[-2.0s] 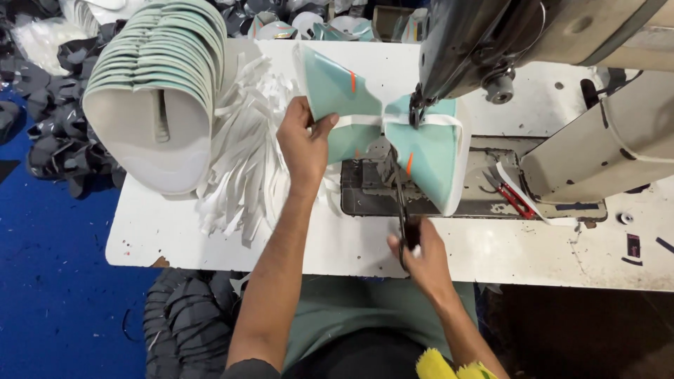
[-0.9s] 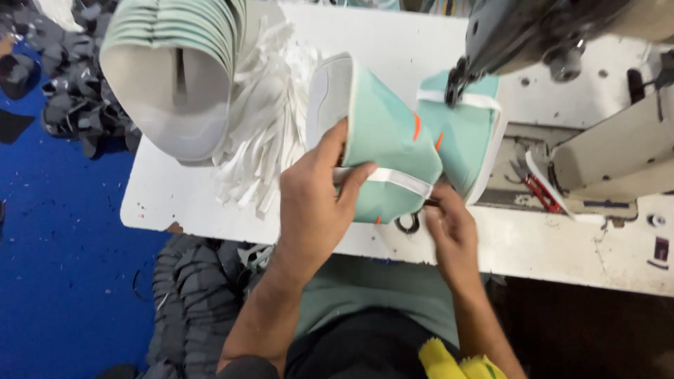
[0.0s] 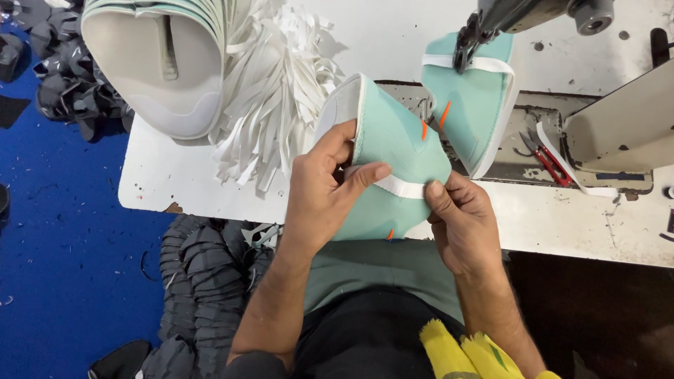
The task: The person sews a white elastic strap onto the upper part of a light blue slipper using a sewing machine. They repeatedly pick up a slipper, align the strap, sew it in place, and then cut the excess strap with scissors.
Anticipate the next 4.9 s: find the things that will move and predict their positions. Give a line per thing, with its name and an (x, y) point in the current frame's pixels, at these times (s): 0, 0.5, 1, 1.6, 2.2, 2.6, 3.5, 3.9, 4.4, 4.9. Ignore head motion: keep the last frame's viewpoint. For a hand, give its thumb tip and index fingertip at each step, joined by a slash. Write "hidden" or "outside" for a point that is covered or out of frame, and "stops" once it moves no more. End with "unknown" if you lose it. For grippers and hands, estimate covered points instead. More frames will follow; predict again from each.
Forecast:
light blue slipper upper: (385, 163) outside hidden hidden hidden hidden hidden hidden hidden hidden
light blue slipper upper: (474, 97) (474, 97) (481, 70) (456, 60) (441, 41) (442, 49) stops
light blue slipper upper: (156, 68) (156, 68) (156, 68) (156, 68) (156, 68) (156, 68) (190, 118) (456, 241) (437, 265) (434, 252)
left hand: (390, 167)/(376, 128) (363, 49)/outside (432, 103)/(430, 109) (435, 103)/(434, 109) (434, 83)/(432, 84) (248, 95)/(192, 88) (222, 199)/(199, 171) (286, 200)/(305, 190) (294, 190)/(290, 186) (339, 190)/(339, 180)
right hand: (434, 183)/(419, 180) (403, 189)/(419, 156) (482, 122)/(487, 105) (499, 100)/(486, 79) outside (610, 203)/(624, 185) (442, 212)/(429, 195) (501, 228)/(499, 207) (464, 239)/(473, 225) (450, 229)/(453, 221)

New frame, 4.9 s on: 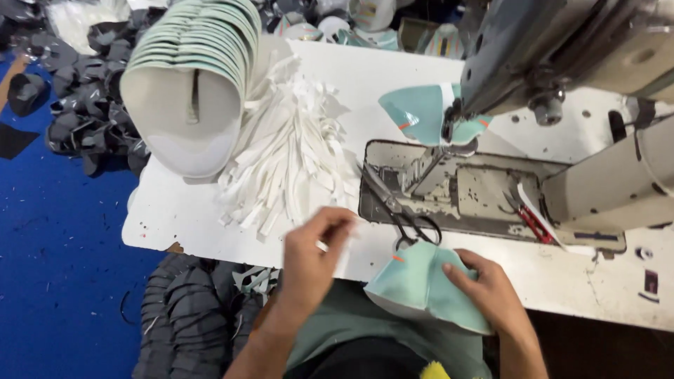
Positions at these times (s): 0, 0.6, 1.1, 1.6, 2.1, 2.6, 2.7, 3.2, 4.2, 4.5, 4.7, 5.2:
light blue slipper upper: (432, 286) (456, 285) (456, 290) (452, 287) (459, 219) (451, 197) (451, 195) (454, 179) (468, 174) (469, 174) (470, 174) (477, 171)
white elastic strap: (335, 240) (428, 280) (435, 285) (438, 291) (445, 221) (434, 194) (433, 192) (442, 185) (456, 178) (451, 176) stops
left hand: (346, 224)/(346, 216) (428, 260)/(425, 263) (436, 270)/(430, 273) (445, 266)/(421, 252) (445, 188)/(434, 189) (434, 151)/(436, 153) (434, 148)/(433, 152) (438, 150)/(426, 140) (443, 173)/(449, 163) (441, 168)/(445, 160) (437, 163)/(445, 154) (434, 165)/(446, 153)
right hand: (445, 268)/(448, 261) (448, 278)/(441, 270) (447, 286)/(441, 275) (445, 285)/(443, 282) (475, 213)/(486, 187) (462, 174)/(465, 156) (462, 168)/(466, 151) (469, 150)/(464, 134) (476, 144)/(469, 129) (474, 142)/(468, 127) (472, 136)/(474, 122) (457, 194)/(483, 159)

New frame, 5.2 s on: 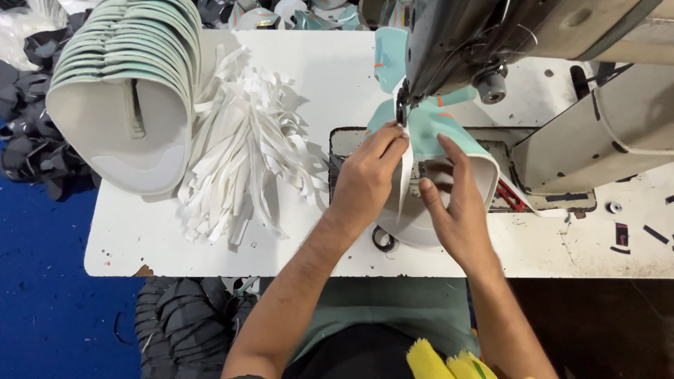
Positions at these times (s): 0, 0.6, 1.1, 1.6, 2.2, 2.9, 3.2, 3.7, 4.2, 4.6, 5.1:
black-handled scissors: (383, 238) (383, 238) (383, 238) (383, 238) (383, 238) (388, 242) (381, 248) (384, 225) (362, 165) (378, 201) (382, 205)
light blue slipper upper: (394, 58) (394, 58) (394, 58) (394, 58) (394, 58) (394, 58) (394, 58) (394, 58) (294, 100) (308, 117) hidden
light blue slipper upper: (434, 158) (435, 157) (414, 156) (422, 153) (437, 152) (432, 144) (438, 143) (428, 141) (428, 141) (428, 141) (428, 117)
white elastic strap: (405, 163) (410, 161) (397, 129) (397, 123) (415, 117) (402, 116) (406, 115) (386, 122) (386, 122) (386, 122) (391, 130)
left hand: (394, 153)/(404, 139) (394, 154)/(404, 137) (387, 141)/(385, 142) (390, 123)/(392, 127) (389, 121)/(391, 121) (384, 122)/(384, 129) (384, 124)/(384, 124) (330, 111)/(292, 91) (302, 144)/(292, 142) (298, 161)/(289, 156) (382, 133)/(386, 114)
right hand: (420, 181)/(443, 141) (415, 170)/(437, 140) (424, 126)/(433, 93) (423, 119)/(431, 85) (406, 242)/(404, 225) (397, 260)/(400, 245) (390, 269)/(392, 256) (386, 266)/(392, 267) (357, 208)/(371, 213) (389, 236)/(400, 222) (408, 175)/(418, 145)

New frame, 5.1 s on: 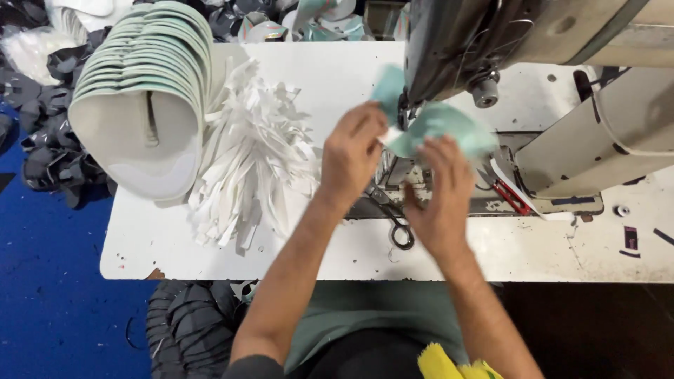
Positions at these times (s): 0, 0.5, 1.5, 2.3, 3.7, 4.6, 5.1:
light blue slipper upper: (427, 121) (397, 111) (371, 104) stops
light blue slipper upper: (138, 140) (138, 140) (138, 140) (108, 179) (403, 283) (422, 278) (418, 281)
white elastic strap: (392, 135) (397, 116) (386, 89) stops
left hand: (383, 138)/(387, 120) (389, 143)/(387, 149) (233, 148)/(182, 148) (109, 240)/(88, 214) (277, 195)/(276, 189) (398, 260)/(397, 261) (405, 269)/(400, 270)
right hand: (410, 178)/(418, 148) (437, 153)/(418, 134) (561, 198)/(569, 184) (429, 246)/(422, 237) (429, 264)/(427, 255) (421, 269)/(413, 263) (416, 277)/(414, 270)

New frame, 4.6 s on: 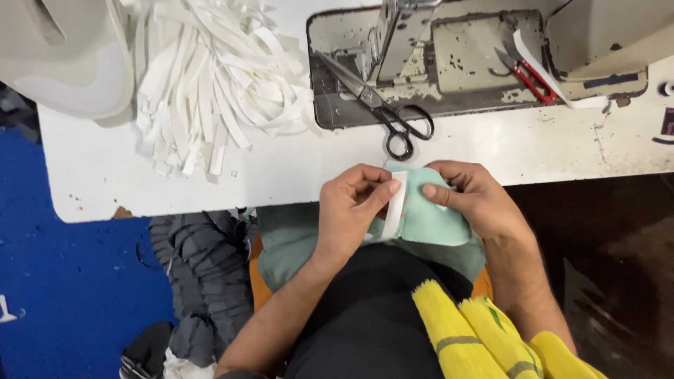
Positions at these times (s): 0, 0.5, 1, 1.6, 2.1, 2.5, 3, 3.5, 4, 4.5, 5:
black-handled scissors: (375, 103) (375, 103) (375, 103) (375, 103) (375, 103) (375, 103) (375, 103) (375, 103) (375, 103) (375, 103) (405, 148)
light blue slipper upper: (423, 207) (420, 213) (416, 216) (419, 113) (417, 91) (413, 72) (407, 54) (414, 51) (421, 43) (431, 22) (434, 24)
white elastic strap: (395, 205) (399, 213) (412, 216) (394, 92) (393, 80) (394, 79) (393, 72) (402, 70) (404, 9) outside outside
left hand: (395, 183)/(394, 185) (403, 194)/(398, 195) (415, 196)/(402, 193) (394, 36)/(398, 32) (390, 21)/(389, 9) (399, 20)/outside (397, 25)/outside (407, 27)/outside (402, 50)/(400, 31) (404, 35)/(395, 28) (408, 48)/(396, 47)
right hand: (423, 192)/(414, 185) (416, 201)/(414, 193) (421, 198)/(423, 194) (436, 62)/(453, 13) (430, 29)/outside (430, 7)/outside (481, 45)/(495, 9) (432, 63)/outside outside (495, 71)/(514, 45) (402, 149)/(413, 126)

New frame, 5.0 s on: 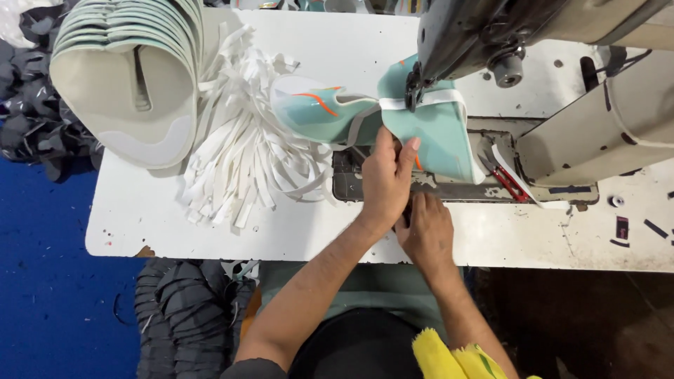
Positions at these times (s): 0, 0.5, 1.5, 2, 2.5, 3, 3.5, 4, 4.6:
black-handled scissors: (405, 214) (388, 214) (372, 196) stops
light blue slipper upper: (324, 111) (326, 93) hidden hidden hidden hidden hidden hidden hidden
light blue slipper upper: (432, 126) (426, 125) (429, 109) (397, 97) (385, 78) (395, 81) stops
light blue slipper upper: (125, 101) (125, 101) (125, 101) (125, 101) (125, 101) (125, 101) (144, 107) (240, 157) (412, 264)
white elastic strap: (356, 124) (341, 110) hidden hidden hidden hidden hidden hidden hidden
white elastic strap: (427, 99) (422, 100) (388, 119) (401, 112) (399, 75) (411, 70) stops
left hand: (414, 140)/(404, 138) (324, 117)/(316, 107) (376, 117)/(383, 105) (390, 133)/(392, 133) (390, 111)/(389, 109) (234, 115)/(184, 106) (161, 157)/(137, 164) (218, 233)/(213, 215) (321, 180)/(315, 179)
right hand: (402, 215)/(412, 197) (393, 254)/(399, 259) (391, 195)/(407, 157) (433, 150)/(411, 131) (631, 124)/outside (594, 196)/(590, 186) (485, 210)/(480, 201) (405, 214)/(394, 202) (433, 246)/(435, 238)

